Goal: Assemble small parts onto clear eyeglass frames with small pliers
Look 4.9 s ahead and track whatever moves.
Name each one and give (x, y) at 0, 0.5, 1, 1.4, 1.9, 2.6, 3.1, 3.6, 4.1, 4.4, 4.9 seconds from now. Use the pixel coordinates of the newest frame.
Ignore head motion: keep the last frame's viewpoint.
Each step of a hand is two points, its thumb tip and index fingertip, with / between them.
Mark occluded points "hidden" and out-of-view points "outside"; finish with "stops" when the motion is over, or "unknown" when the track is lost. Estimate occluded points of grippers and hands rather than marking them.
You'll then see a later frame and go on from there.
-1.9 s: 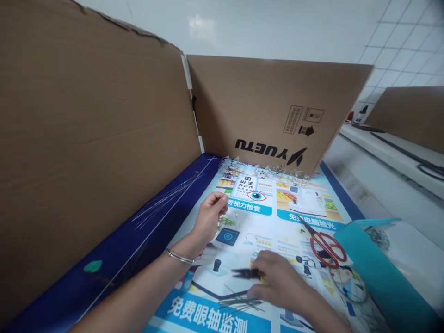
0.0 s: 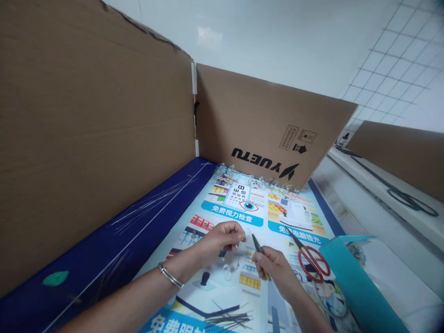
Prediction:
small yellow-handled pliers: (259, 250) (261, 254) (263, 253) (261, 254) (261, 254) (264, 251) (265, 251) (266, 251) (259, 256) (261, 259) (265, 256)
clear eyeglass frame piece with thin wire: (232, 255) (235, 269) (235, 257) (236, 257) (236, 258) (242, 255) (245, 253) (245, 252) (243, 255) (246, 257) (249, 254)
left hand: (245, 236)/(243, 239) (249, 245)/(244, 250) (243, 232)/(241, 237) (243, 233)/(242, 238) (245, 235)/(243, 239) (249, 243)/(247, 247) (248, 243)/(248, 248) (247, 239)/(245, 242) (248, 237)/(246, 241) (251, 238)/(247, 244) (249, 233)/(247, 240)
right hand: (258, 254)/(257, 264) (258, 257)/(257, 261) (264, 257)/(263, 254) (263, 258)/(265, 258) (263, 258)/(265, 257) (265, 256)/(265, 251) (265, 256)/(265, 253) (266, 256)/(265, 250) (259, 261)/(256, 251) (258, 262)/(258, 263) (259, 259)/(262, 267)

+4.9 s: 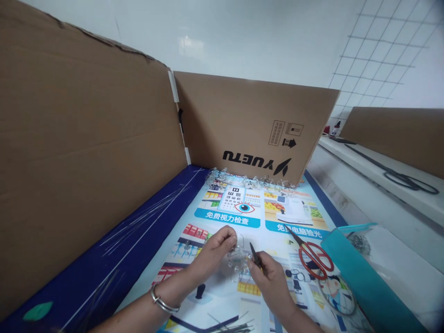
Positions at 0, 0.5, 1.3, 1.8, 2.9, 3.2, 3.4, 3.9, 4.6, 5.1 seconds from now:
small yellow-handled pliers: (257, 259) (260, 260) (258, 261) (258, 261) (277, 252) (269, 262) (267, 266) (265, 271) (261, 270) (273, 263)
clear eyeglass frame piece with thin wire: (238, 259) (238, 257) (242, 265) (243, 266) (241, 267) (247, 276) (250, 273) (247, 274) (245, 274) (243, 266)
left hand: (236, 236)/(235, 245) (236, 238)/(235, 246) (244, 245)/(241, 255) (246, 248)/(243, 258) (246, 250)/(242, 260) (251, 265)/(246, 272) (251, 261)/(248, 268) (252, 257)/(248, 264) (250, 252)/(246, 262) (243, 249)/(240, 258)
right hand: (251, 263)/(255, 271) (260, 263)/(258, 262) (266, 265)/(267, 266) (266, 266)/(267, 267) (277, 257)/(281, 263) (272, 268)/(273, 268) (270, 273)/(271, 273) (268, 277)/(269, 276) (269, 274)/(269, 275) (279, 267)/(282, 272)

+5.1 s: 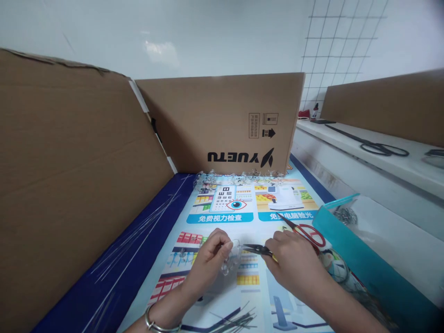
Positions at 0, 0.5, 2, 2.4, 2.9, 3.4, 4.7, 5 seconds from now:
small yellow-handled pliers: (261, 250) (253, 256) (253, 262) (253, 259) (254, 260) (253, 263) (250, 252) (246, 255)
clear eyeglass frame piece with thin wire: (231, 259) (234, 263) (236, 266) (235, 262) (236, 264) (235, 267) (231, 253) (229, 253)
left hand: (230, 243)/(228, 252) (235, 246)/(234, 256) (240, 250)/(238, 261) (237, 246)/(237, 253) (238, 248)/(237, 259) (239, 252)/(237, 263) (234, 249)/(233, 248) (230, 251)/(230, 252)
right hand: (266, 252)/(271, 256) (259, 257)/(261, 259) (259, 265)/(261, 268) (257, 261)/(260, 261) (256, 263)/(262, 264) (258, 267)/(261, 268) (247, 258)/(259, 267) (242, 260)/(253, 269)

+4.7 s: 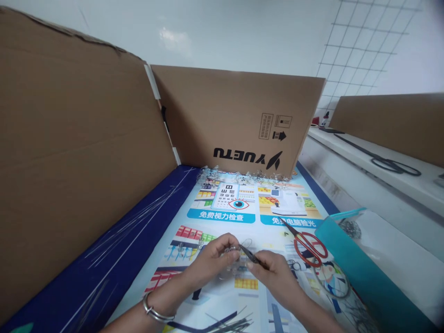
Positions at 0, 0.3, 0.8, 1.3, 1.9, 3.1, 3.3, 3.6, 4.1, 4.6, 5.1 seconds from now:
clear eyeglass frame piece with thin wire: (235, 257) (232, 256) (226, 257) (228, 260) stops
left hand: (238, 253)/(237, 252) (233, 254)/(234, 256) (226, 255)/(229, 256) (228, 256)/(230, 257) (229, 259)/(230, 261) (228, 262)/(230, 264) (229, 262)/(229, 264) (229, 260)/(229, 263) (228, 259)/(229, 261) (225, 260)/(230, 261) (231, 261)/(232, 262)
right hand: (251, 264)/(262, 274) (245, 265)/(254, 276) (241, 266)/(250, 275) (247, 265)/(247, 263) (250, 264)/(248, 261) (252, 266)/(250, 265) (251, 266)/(250, 264) (248, 268)/(250, 271) (248, 268)/(247, 268) (251, 267)/(248, 262) (247, 266)/(249, 269)

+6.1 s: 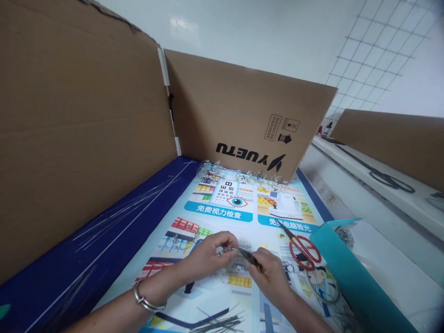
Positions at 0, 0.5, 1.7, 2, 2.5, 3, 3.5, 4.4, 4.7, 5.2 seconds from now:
right hand: (249, 261)/(253, 270) (249, 262)/(252, 269) (252, 263)/(249, 259) (254, 261)/(250, 259) (254, 261)/(251, 260) (249, 261)/(252, 269) (249, 261)/(252, 268) (248, 262)/(250, 267) (248, 263)/(248, 266) (254, 262)/(250, 261)

